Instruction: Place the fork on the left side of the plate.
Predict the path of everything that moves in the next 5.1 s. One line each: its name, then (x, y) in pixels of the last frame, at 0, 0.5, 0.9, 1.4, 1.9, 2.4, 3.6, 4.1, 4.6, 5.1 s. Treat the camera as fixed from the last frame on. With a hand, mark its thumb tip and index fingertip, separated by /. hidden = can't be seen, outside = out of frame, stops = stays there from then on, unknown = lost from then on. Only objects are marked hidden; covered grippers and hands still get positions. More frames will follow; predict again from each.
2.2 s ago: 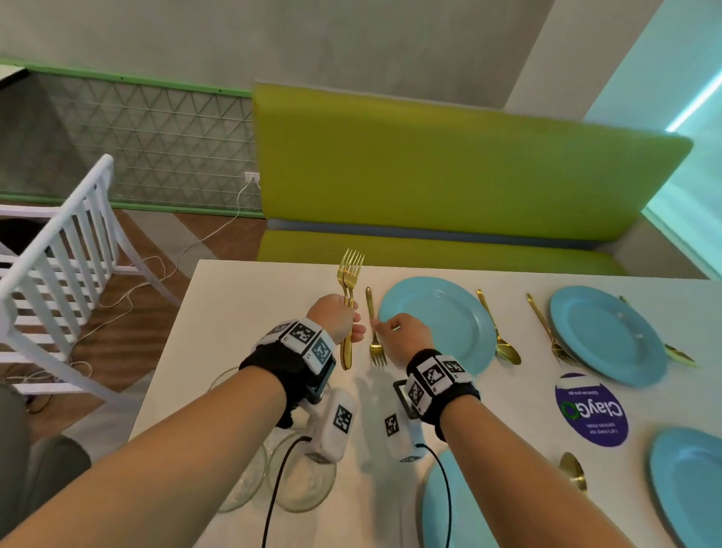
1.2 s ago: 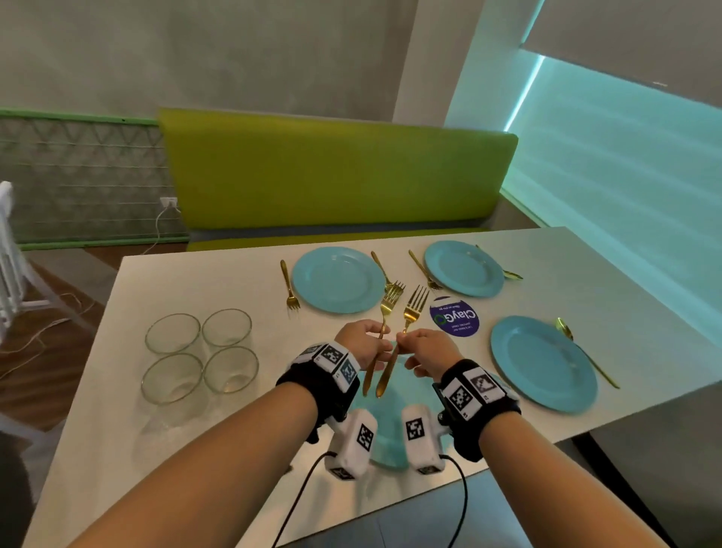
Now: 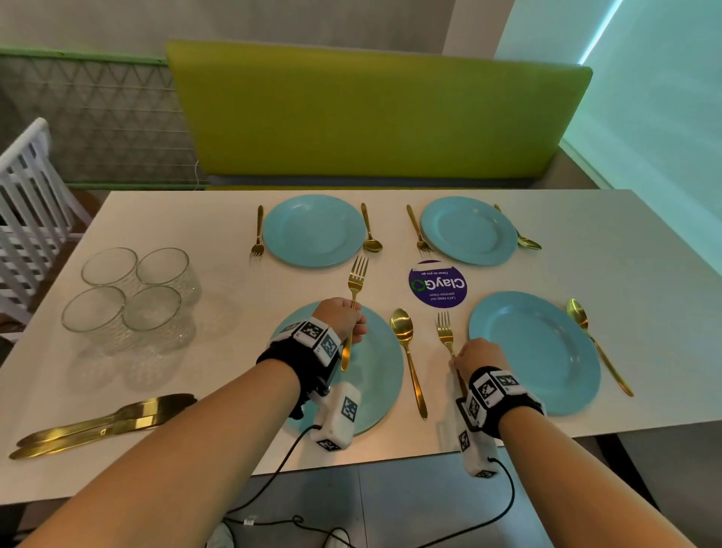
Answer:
gold fork: (352, 310) (357, 314) (359, 316) (354, 334) (285, 354) (280, 379) (303, 364) (299, 364) (291, 361) (289, 352)
gold knife: (104, 427) (104, 427) (104, 427) (104, 427) (104, 427) (104, 427) (104, 427) (104, 427) (191, 403) (186, 399)
left hand: (356, 314)/(363, 310) (365, 315)/(370, 314) (367, 316)/(373, 317) (354, 327)/(363, 329) (240, 342)/(245, 358) (172, 364)/(174, 370) (182, 362)/(188, 366) (164, 371)/(170, 372) (85, 423)/(105, 399) (83, 421)/(101, 408)
right hand: (454, 358)/(465, 364) (466, 356)/(484, 359) (463, 355)/(484, 360) (356, 340)/(360, 344) (250, 359)/(242, 373) (227, 382)/(229, 395) (255, 370)/(275, 378) (254, 363)/(264, 380) (218, 388)/(235, 392) (215, 411)/(240, 408)

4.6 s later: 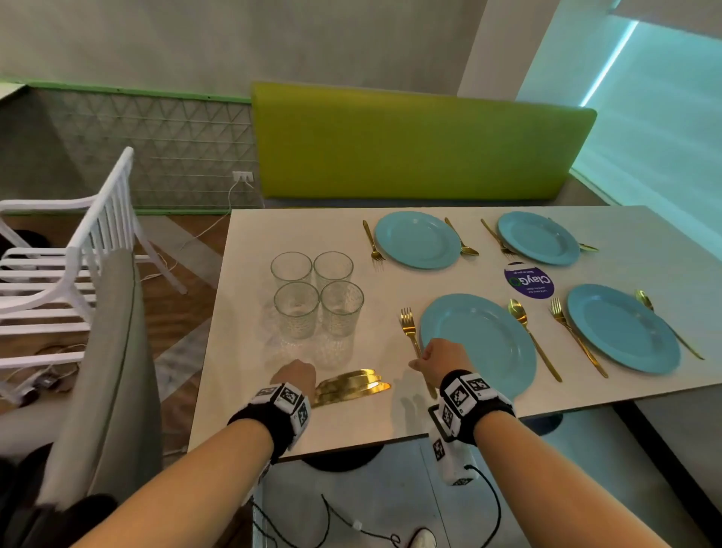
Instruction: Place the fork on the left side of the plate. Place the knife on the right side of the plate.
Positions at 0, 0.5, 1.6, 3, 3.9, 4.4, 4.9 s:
gold fork: (416, 350) (412, 332) stops
gold knife: (342, 389) (335, 386) (338, 369) (419, 340) (397, 345) stops
gold knife: hidden hidden hidden (373, 310) (373, 296) stops
gold knife: hidden hidden hidden (370, 310) (371, 296) stops
gold knife: hidden hidden hidden (366, 307) (370, 295) stops
left hand: (302, 395)/(302, 379) (297, 395)/(298, 386) (309, 384)/(308, 372) (371, 328)/(374, 326) (375, 310)/(376, 315) stops
right hand: (410, 360)/(425, 363) (414, 378)/(425, 377) (404, 391)/(412, 390) (413, 344)/(417, 358) (409, 353)/(410, 360) (415, 354)/(415, 360) (416, 354)/(417, 359)

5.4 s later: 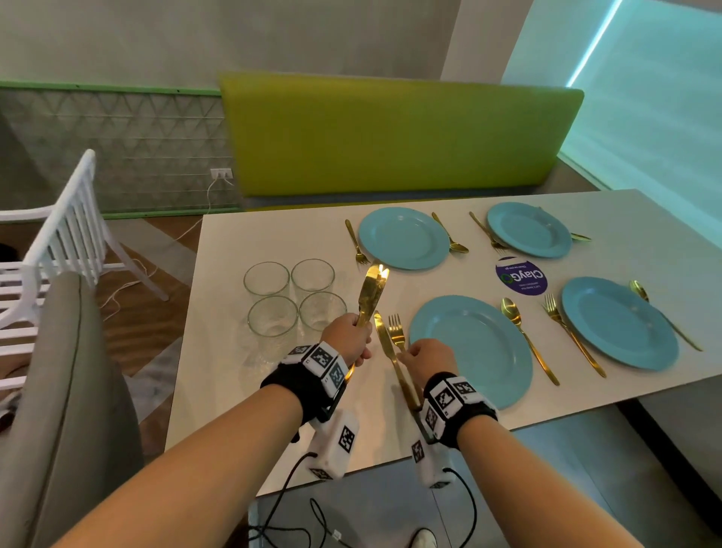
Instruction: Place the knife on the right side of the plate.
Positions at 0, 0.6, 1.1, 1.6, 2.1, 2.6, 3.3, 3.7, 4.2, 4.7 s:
gold knife: (367, 307) (452, 314) (523, 302) (546, 337) (541, 333) (542, 331) stops
gold knife: (365, 307) (456, 301) (504, 269) (501, 270) (502, 273) (503, 273) (505, 273) (508, 273) (507, 271) (505, 253)
gold knife: (363, 307) (442, 297) (485, 272) (479, 272) (480, 275) (481, 275) (483, 275) (486, 276) (481, 273) (453, 256)
left hand: (367, 320)/(371, 327) (448, 322)/(461, 331) (493, 292)/(497, 295) (486, 284)/(489, 288) (489, 286)/(485, 293) (488, 284)/(490, 295) (493, 287)/(488, 293) (496, 286)/(491, 294) (482, 295)/(488, 294) (452, 273)/(464, 274)
right hand: (402, 351)/(407, 365) (446, 318)/(450, 336) (526, 297)/(529, 306) (556, 336)/(565, 344) (559, 334)/(560, 340) (567, 332)/(566, 340) (569, 335)/(568, 342) (568, 334)/(569, 342) (524, 297)/(511, 293) (475, 299)/(468, 293)

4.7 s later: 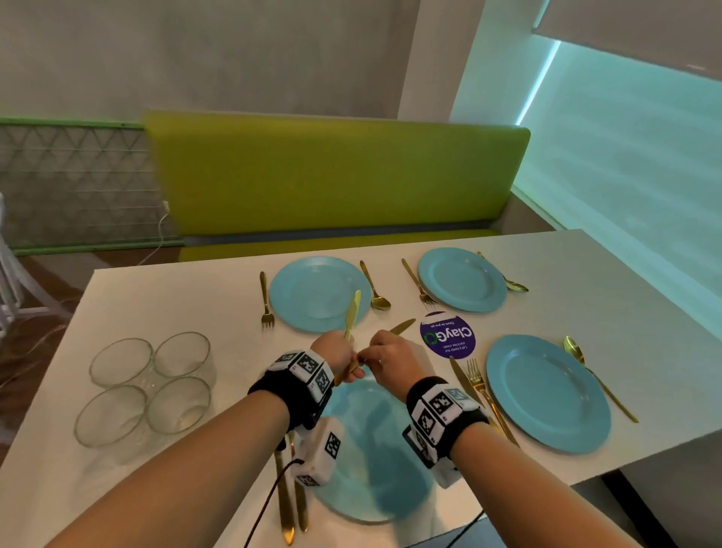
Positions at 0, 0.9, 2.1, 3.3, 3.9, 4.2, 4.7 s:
gold knife: (390, 333) (401, 276) (397, 268) (409, 288) stops
gold knife: (349, 328) (312, 262) (320, 264) (320, 272) (289, 296) (227, 314) (260, 306)
left hand: (348, 347)/(358, 350) (312, 276)/(318, 274) (320, 271)/(326, 268) (320, 281)/(326, 279) (266, 330)/(267, 314) (227, 325)/(218, 320) (189, 262)/(192, 268)
right hand: (369, 381)/(360, 375) (414, 286)/(417, 291) (410, 276)/(411, 282) (388, 266)/(389, 270) (273, 331)/(267, 332) (242, 334)/(233, 327) (264, 291)/(272, 301)

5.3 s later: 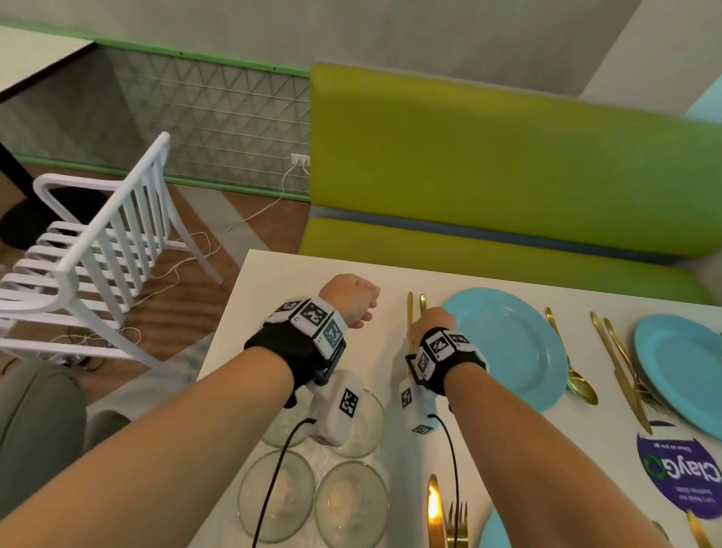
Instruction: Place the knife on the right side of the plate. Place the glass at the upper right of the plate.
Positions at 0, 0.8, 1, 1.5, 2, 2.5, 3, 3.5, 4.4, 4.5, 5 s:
gold knife: (411, 316) (414, 309) (414, 309) (417, 346) stops
clear drinking glass: (276, 496) (276, 496) (276, 496) (276, 496) (276, 496) (276, 496) (276, 502) outside outside outside outside
clear drinking glass: (352, 505) (352, 505) (352, 505) (352, 505) (352, 505) (352, 505) (350, 509) outside outside outside outside
left hand: (376, 286)/(377, 291) (380, 293)/(381, 299) (378, 294)/(380, 299) (368, 324)/(373, 329) (211, 448)/(208, 417) outside/(247, 458) (297, 535)/(270, 454) outside/(339, 498) outside/(714, 450) outside outside
right hand: (417, 327)/(423, 331) (425, 320)/(422, 326) (424, 322)/(422, 326) (458, 337)/(461, 358) (406, 519)/(413, 500) outside/(387, 482) outside/(366, 474) outside/(470, 539) outside outside outside

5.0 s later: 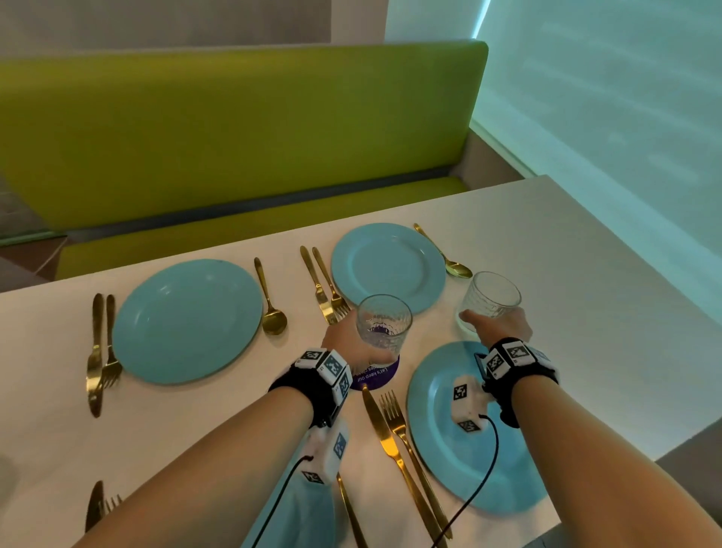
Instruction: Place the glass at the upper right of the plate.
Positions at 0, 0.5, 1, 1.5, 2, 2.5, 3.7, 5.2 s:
clear drinking glass: (382, 327) (389, 329) (399, 336) stops
clear drinking glass: outside outside outside outside outside outside (44, 417) (180, 402)
clear drinking glass: outside outside outside outside outside outside (153, 401) (307, 368)
left hand: (395, 358)/(374, 317) (403, 362)/(380, 319) (407, 369)/(386, 320) (400, 375)/(358, 315) (186, 463)/(181, 437) outside (41, 470)/(17, 410) (185, 446)/(167, 390)
right hand: (459, 310)/(499, 315) (465, 319)/(502, 312) (475, 333)/(517, 313) (491, 348)/(534, 325) (294, 413)/(336, 365) outside/(32, 460) (130, 433)/(199, 388) (283, 402)/(340, 357)

